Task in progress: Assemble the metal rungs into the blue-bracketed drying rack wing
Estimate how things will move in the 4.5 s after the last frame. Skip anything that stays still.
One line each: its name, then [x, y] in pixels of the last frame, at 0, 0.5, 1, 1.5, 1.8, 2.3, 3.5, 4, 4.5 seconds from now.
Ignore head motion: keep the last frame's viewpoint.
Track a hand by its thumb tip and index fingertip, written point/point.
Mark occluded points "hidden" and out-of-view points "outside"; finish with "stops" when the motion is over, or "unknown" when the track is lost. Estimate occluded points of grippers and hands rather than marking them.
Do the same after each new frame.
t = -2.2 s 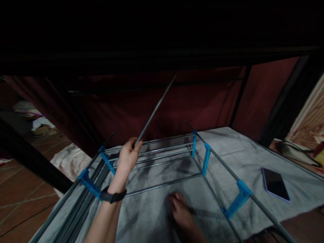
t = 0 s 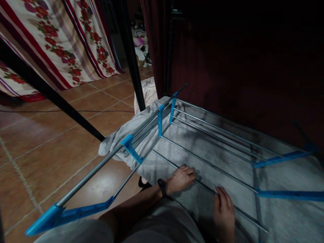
gray metal rod: [198, 182] [197, 182] [195, 177] [197, 178] [201, 179] [205, 182] [203, 179] [203, 180] [204, 181]
left hand: [195, 184]/[194, 181] [192, 182]/[193, 180] [188, 175]/[190, 174] [190, 177]/[191, 175] [189, 178]/[192, 176] [189, 178]/[191, 177] [175, 163]/[180, 162] [173, 167]/[179, 164] [173, 164]/[178, 162]
right hand: [216, 198]/[216, 190] [210, 198]/[209, 189] [210, 193]/[208, 184] [208, 191]/[206, 183] [207, 189]/[206, 183] [217, 199]/[216, 186] [244, 204]/[241, 203] unknown

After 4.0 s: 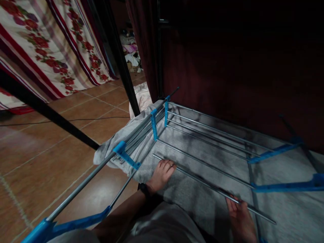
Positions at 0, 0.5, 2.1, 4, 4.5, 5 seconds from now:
gray metal rod: [200, 181] [202, 182] [200, 174] [197, 172] [195, 173] [191, 171]
left hand: [170, 171]/[176, 167] [170, 167]/[175, 165] [161, 153]/[160, 149] [154, 148]/[157, 151] unknown

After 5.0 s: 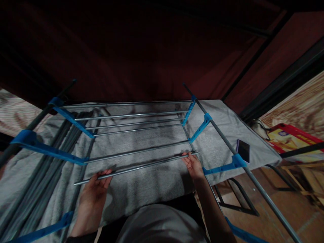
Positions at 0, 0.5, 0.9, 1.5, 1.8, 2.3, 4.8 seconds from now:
gray metal rod: [146, 166] [127, 168] [117, 159] [121, 140] [150, 157] [140, 169] [154, 167]
right hand: [189, 153]/[190, 154] [182, 156]/[182, 156] [178, 157]/[174, 160] [175, 161]/[173, 161] [177, 160]/[176, 159] [185, 157]/[183, 155] [188, 159]/[188, 155]

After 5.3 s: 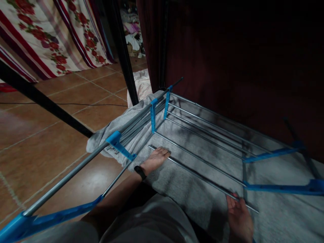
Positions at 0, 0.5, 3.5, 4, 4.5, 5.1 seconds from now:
gray metal rod: [194, 173] [191, 170] [189, 166] [193, 169] [195, 171] [193, 167]
left hand: [165, 158]/[170, 156] [158, 151]/[162, 149] unknown

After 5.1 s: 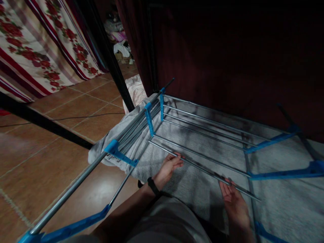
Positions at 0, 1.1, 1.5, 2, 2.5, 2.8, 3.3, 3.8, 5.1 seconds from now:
gray metal rod: [195, 165] [199, 170] [197, 169] [197, 170] [190, 165] [191, 164] [200, 162] [217, 158] [198, 162]
left hand: [182, 157]/[180, 156] [186, 168]/[190, 167] [187, 169]/[189, 169] [188, 169]/[191, 169] [178, 164]/[187, 163] [180, 163]/[186, 161] [188, 161]/[189, 158] [191, 155]/[192, 150] [176, 155]/[180, 154]
right hand: [231, 186]/[232, 185] [230, 182]/[229, 183] [226, 182]/[227, 182] [227, 182]/[226, 181] [237, 184]/[235, 182] [248, 187]/[245, 186] [253, 181]/[248, 177] [264, 173]/[255, 161] [256, 183]/[255, 186]

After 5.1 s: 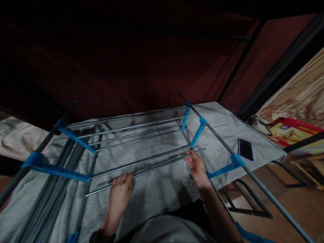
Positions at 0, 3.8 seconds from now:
gray metal rod: [152, 169] [156, 174]
left hand: [129, 180]/[135, 174] [129, 187]/[133, 181]

